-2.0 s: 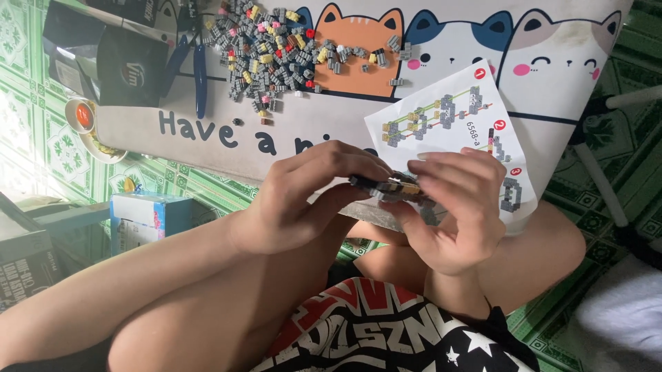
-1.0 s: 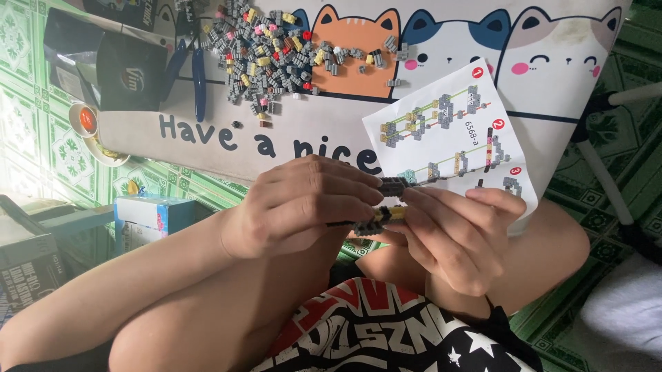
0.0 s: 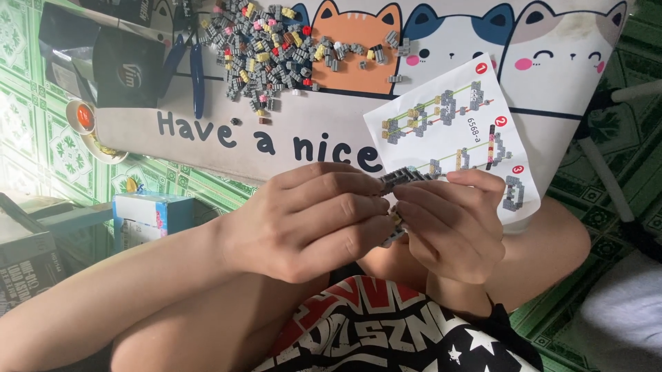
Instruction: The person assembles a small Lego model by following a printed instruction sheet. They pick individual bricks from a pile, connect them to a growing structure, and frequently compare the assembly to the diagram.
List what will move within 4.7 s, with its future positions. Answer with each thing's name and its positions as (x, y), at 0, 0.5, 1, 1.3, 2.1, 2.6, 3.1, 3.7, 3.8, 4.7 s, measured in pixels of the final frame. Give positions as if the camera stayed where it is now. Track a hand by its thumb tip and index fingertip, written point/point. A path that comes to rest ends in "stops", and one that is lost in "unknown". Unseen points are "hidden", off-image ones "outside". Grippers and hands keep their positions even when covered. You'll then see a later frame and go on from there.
grey, black and yellow Lego assembly: (396, 198) (394, 206) (400, 199) (400, 203) (419, 194) (409, 188) (404, 180) (392, 167) (391, 166) (371, 163)
left hand: (383, 232)/(387, 219) (390, 227)/(392, 198) (369, 216)/(374, 196) (385, 220)/(396, 193) (388, 211)/(403, 175) (373, 196)/(390, 161) (369, 191)/(394, 150) (359, 203)/(372, 146) (358, 199)/(373, 148) (345, 183)/(362, 130)
right hand: (397, 208)/(394, 204) (387, 212)/(400, 193) (402, 206)/(416, 184) (407, 206)/(418, 187) (416, 201)/(437, 183) (406, 213)/(428, 173) (409, 201)/(429, 163) (424, 183)/(451, 137) (423, 185)/(452, 139) (379, 193)/(400, 153)

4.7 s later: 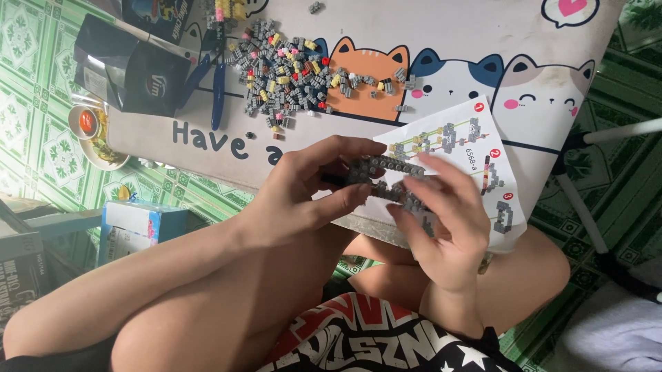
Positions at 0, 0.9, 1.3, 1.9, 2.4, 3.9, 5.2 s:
grey, black and yellow Lego assembly: (385, 182) (396, 202) (397, 211) (399, 221) (399, 226) (399, 222) (412, 203)
left hand: (363, 196)/(380, 152) (370, 217)/(393, 173) (371, 222)/(386, 196) (371, 236)/(382, 204) (368, 236)/(381, 209) (378, 233)/(385, 219) (382, 226)/(403, 202)
right hand: (387, 210)/(410, 175) (409, 225)/(416, 187) (400, 230)/(409, 199) (401, 235)/(419, 202) (397, 240)/(417, 210) (399, 251)/(418, 217) (404, 224)/(454, 182)

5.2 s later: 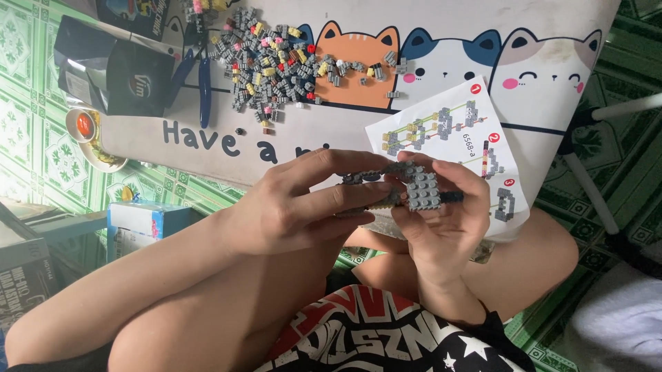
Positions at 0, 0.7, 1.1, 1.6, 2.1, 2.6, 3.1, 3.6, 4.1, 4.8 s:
grey, black and yellow Lego assembly: (398, 191) (394, 190) (389, 198) (391, 204) (393, 217) (394, 223) (386, 204) (380, 192) (387, 205) (373, 218)
printed instruction sheet: (449, 157) (449, 157) (449, 157) (449, 157) (449, 157) (449, 157) (449, 157) (509, 187) (440, 172) (440, 172)
left hand: (368, 216)/(387, 190) (356, 211)/(377, 187) (352, 209)/(370, 188) (356, 213)/(370, 195) (360, 217)/(372, 198) (367, 217)/(375, 204) (360, 206)/(369, 188) (358, 199)/(364, 186) (364, 207)/(370, 201) (363, 212)/(367, 205)
right hand: (392, 213)/(442, 166) (387, 209)/(425, 165) (392, 209)/(411, 180) (386, 222)/(407, 191) (377, 226)/(393, 207) (382, 231)/(402, 215) (383, 219)/(394, 200) (461, 160)/(444, 169) (401, 236)/(424, 187) (374, 223)/(383, 208)

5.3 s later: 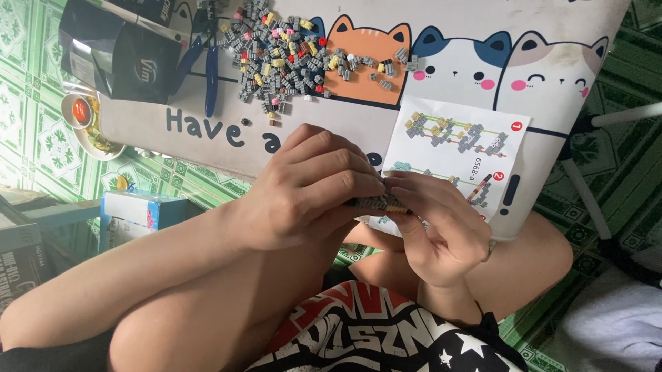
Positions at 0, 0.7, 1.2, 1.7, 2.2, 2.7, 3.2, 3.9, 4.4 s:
grey, black and yellow Lego assembly: (381, 204) (384, 221) (394, 232) (398, 234) (399, 232) (397, 206) (386, 207) (398, 228) (398, 236)
left hand: (375, 208)/(381, 186) (381, 216)/(390, 201) (389, 236)/(401, 206) (395, 236)/(408, 221) (389, 229)/(406, 220) (391, 213)/(400, 199) (384, 207)/(390, 190) (409, 237)/(419, 216) (405, 235)/(424, 225)
right hand: (390, 208)/(394, 195) (385, 223)/(386, 202) (395, 225)/(397, 213) (406, 250)/(404, 219) (401, 231)/(398, 210) (403, 219)/(410, 204) (399, 212)/(410, 204) (408, 229)/(410, 212) (403, 231)/(400, 221)

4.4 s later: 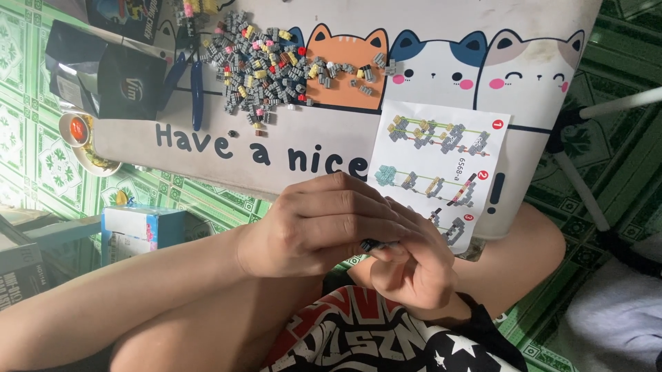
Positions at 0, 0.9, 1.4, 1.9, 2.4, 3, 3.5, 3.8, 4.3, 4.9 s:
grey, black and yellow Lego assembly: (376, 244) (376, 234) (374, 225) (368, 225) (363, 232) (360, 211) (361, 210) (367, 223) (366, 229) (370, 229)
left hand: (382, 243)/(398, 233) (383, 242)/(390, 224) (378, 243)/(387, 222) (364, 232)/(383, 217) (364, 229)/(379, 222) (361, 221)/(371, 212) (363, 211)/(370, 200) (365, 225)/(373, 209) stops
right hand: (384, 237)/(379, 227) (394, 237)/(394, 227) (391, 234)/(399, 219) (388, 236)/(392, 217) (368, 240)/(393, 205) (359, 217)/(360, 196) (370, 218)/(370, 199) (378, 218)/(376, 204) (379, 221)/(373, 202) (382, 221)/(382, 204)

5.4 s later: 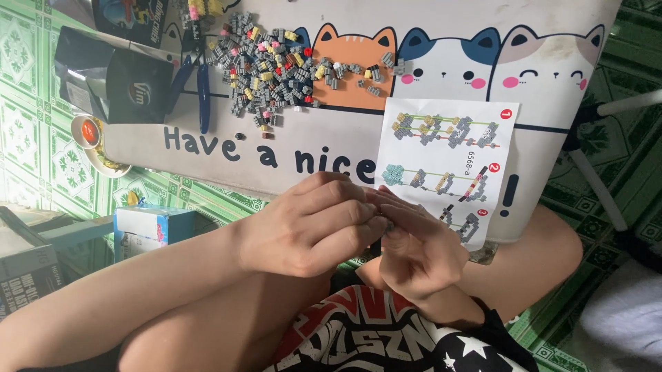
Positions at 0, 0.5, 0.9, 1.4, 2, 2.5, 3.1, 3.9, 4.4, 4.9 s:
grey, black and yellow Lego assembly: (379, 236) (383, 240) (384, 239) (382, 234) (378, 221) (385, 242) (375, 224) (357, 216) (310, 195) (230, 212)
printed instruction sheet: (446, 172) (446, 172) (446, 172) (446, 172) (446, 172) (446, 172) (446, 172) (446, 172) (446, 172) (416, 185)
left hand: (373, 231)/(381, 220) (382, 229)/(391, 216) (380, 229)/(391, 218) (371, 224)/(395, 213) (367, 223)/(385, 210) (386, 236)/(392, 225) (385, 232)/(380, 206) (338, 208)/(347, 182) (273, 216)/(278, 185) (193, 225)/(195, 193)
right hand: (390, 225)/(387, 201) (396, 236)/(398, 224) (395, 237)/(395, 222) (401, 234)/(401, 219) (390, 224)/(396, 211) (390, 232)/(395, 223) (401, 234)/(394, 217) (376, 254)/(407, 209) (398, 257)/(434, 224) (402, 246)/(398, 211)

